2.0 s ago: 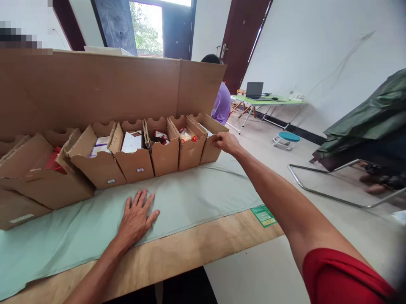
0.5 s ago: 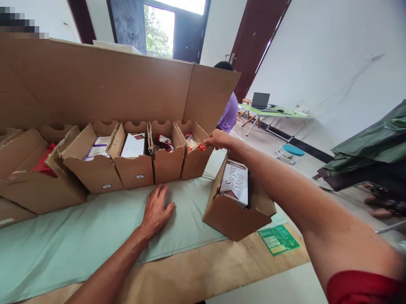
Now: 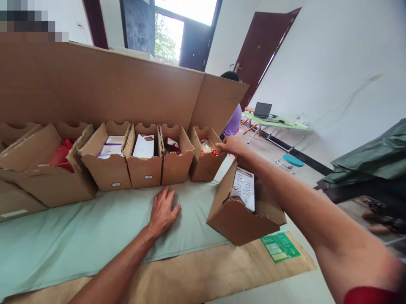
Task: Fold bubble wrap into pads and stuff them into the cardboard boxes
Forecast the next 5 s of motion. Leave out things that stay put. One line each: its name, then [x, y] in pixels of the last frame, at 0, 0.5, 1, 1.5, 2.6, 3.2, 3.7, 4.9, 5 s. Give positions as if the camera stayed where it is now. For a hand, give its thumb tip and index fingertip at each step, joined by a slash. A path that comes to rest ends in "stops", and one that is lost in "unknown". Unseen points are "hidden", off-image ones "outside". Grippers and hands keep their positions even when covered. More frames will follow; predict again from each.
cardboard box with Super Meal carton: [243, 207] [243, 207] [243, 207] [243, 207] [243, 207] [243, 207] [214, 199] [224, 178] [224, 178]
left hand: [176, 205]/[175, 192] [176, 206]/[177, 196] [176, 207]/[177, 200] [176, 207]/[178, 200] [176, 209]/[176, 201] [152, 223]/[150, 210] [188, 240]/[175, 205] [145, 210]/[143, 194] [135, 228]/[134, 209]
right hand: [220, 144]/[224, 147] [188, 145]/[189, 140] [197, 142]/[198, 137] [193, 148]/[193, 149] [294, 219]/[265, 209] [233, 211]/[222, 214] [243, 224]/[240, 207] [233, 216]/[236, 207] [235, 218]/[237, 210]

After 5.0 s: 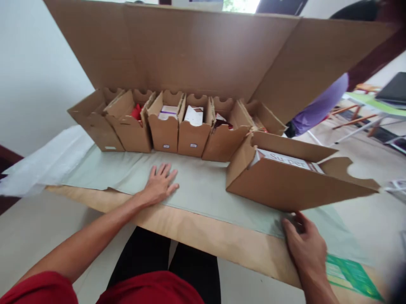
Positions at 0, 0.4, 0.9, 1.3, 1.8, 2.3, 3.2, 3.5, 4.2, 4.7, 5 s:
bubble wrap sheet: hidden hidden [41, 153] [41, 153] [55, 150] [86, 211] [182, 182] [179, 182] [170, 181] [176, 182] [167, 181]
left hand: [177, 185]/[177, 172] [140, 200]/[150, 192] [125, 191]/[130, 194] [85, 174]/[93, 171] [55, 157]/[56, 159] [116, 175]/[110, 181] [153, 181]/[151, 179] [160, 182]/[161, 171] [141, 187]/[141, 174] [138, 188]/[138, 175] [136, 186]/[133, 172]
right hand: [285, 217]/[290, 211] [217, 214]/[214, 209] [167, 195]/[164, 200] [155, 197]/[153, 186] [140, 227]/[138, 206] [139, 221]/[139, 200] [218, 199]/[222, 184] [216, 197]/[213, 187] [204, 194]/[203, 180] [224, 192]/[225, 180] [202, 200]/[196, 194]

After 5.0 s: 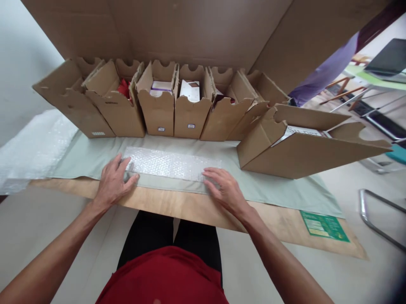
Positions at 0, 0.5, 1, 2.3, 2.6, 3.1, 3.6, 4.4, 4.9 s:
bubble wrap sheet: [170, 165] [164, 168] [170, 160] [180, 169] [183, 171] [182, 171] [179, 175] [172, 175] [175, 172]
left hand: [136, 173]/[130, 159] [130, 178]/[126, 161] [158, 171]/[158, 163] [164, 180]/[168, 166] [140, 166]/[139, 162] [139, 156]/[132, 162] [130, 160]/[126, 154] [136, 167]/[130, 153] [152, 198]/[155, 178]
right hand: [206, 182]/[199, 176] [198, 166]/[195, 172] [193, 144]/[189, 143] [197, 181]/[194, 168] [225, 185]/[222, 173] [232, 188]/[229, 179] [234, 185]/[228, 179] [203, 179]/[200, 169] [206, 196]/[198, 197]

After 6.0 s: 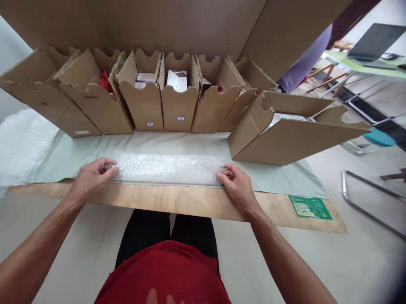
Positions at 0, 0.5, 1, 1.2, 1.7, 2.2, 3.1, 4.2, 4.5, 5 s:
bubble wrap sheet: [168, 170] [167, 169] [170, 173] [176, 194] [174, 196] [172, 168] stops
left hand: [118, 168]/[116, 166] [118, 168]/[111, 163] [118, 160]/[114, 162] [138, 142]/[140, 142] [168, 170]/[175, 168] [154, 187]/[161, 172] [159, 181]/[165, 168] [164, 188]/[166, 175] [158, 187]/[161, 189] [162, 176]/[160, 178]
right hand: [218, 173]/[218, 168] [214, 166]/[218, 156] [216, 177]/[219, 178] [207, 224]/[198, 200] [176, 241]/[167, 234] [193, 179]/[179, 175] [183, 185]/[183, 170] [180, 192]/[173, 187] [181, 189]/[177, 182] [186, 176]/[185, 164]

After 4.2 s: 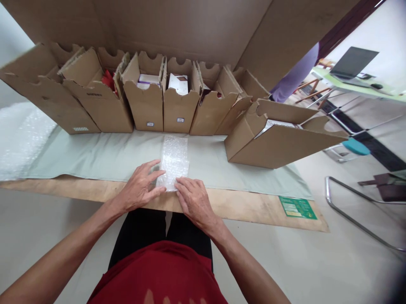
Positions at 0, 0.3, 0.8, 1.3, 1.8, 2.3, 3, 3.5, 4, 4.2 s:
cardboard box with Super Meal carton: [278, 135] [278, 135] [278, 135] [278, 135] [278, 135] [278, 135] [278, 135] [278, 135] [278, 143] [279, 143]
bubble wrap sheet: [174, 165] [175, 167] [174, 165] [172, 167] [173, 172] [172, 177] [199, 205] [337, 168] [282, 132] [265, 121]
left hand: [163, 186]/[165, 174] [158, 185]/[160, 187] [162, 174]/[160, 177] [165, 182]/[167, 170] [164, 169]/[164, 162] [163, 178]/[157, 165] [202, 204]/[201, 175] [265, 148]/[279, 129] [268, 137]/[278, 132] [265, 136]/[279, 130]
right hand: [179, 191]/[172, 186] [180, 188]/[177, 181] [185, 175]/[185, 164] [179, 181]/[171, 175] [177, 177]/[176, 166] [178, 177]/[174, 173] [203, 207]/[199, 195] [367, 164]/[354, 163] unknown

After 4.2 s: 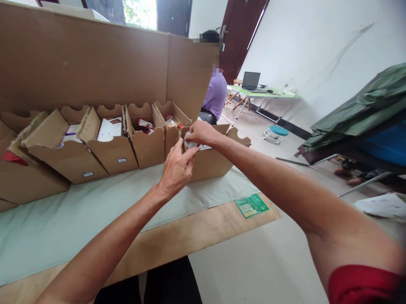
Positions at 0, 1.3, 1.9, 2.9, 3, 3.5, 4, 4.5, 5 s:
cardboard box with Super Meal carton: [211, 155] [207, 163] [166, 169] [165, 189] [163, 191] [184, 191] [215, 153] [215, 152] [208, 137]
bubble wrap sheet: [190, 143] hidden hidden [140, 225] [140, 225] [140, 225] hidden hidden hidden
right hand: [187, 141]/[189, 140] [226, 175]/[228, 169] [179, 201]/[188, 188] [182, 185]/[183, 165] [187, 183]/[188, 167] [205, 175]/[197, 168] unknown

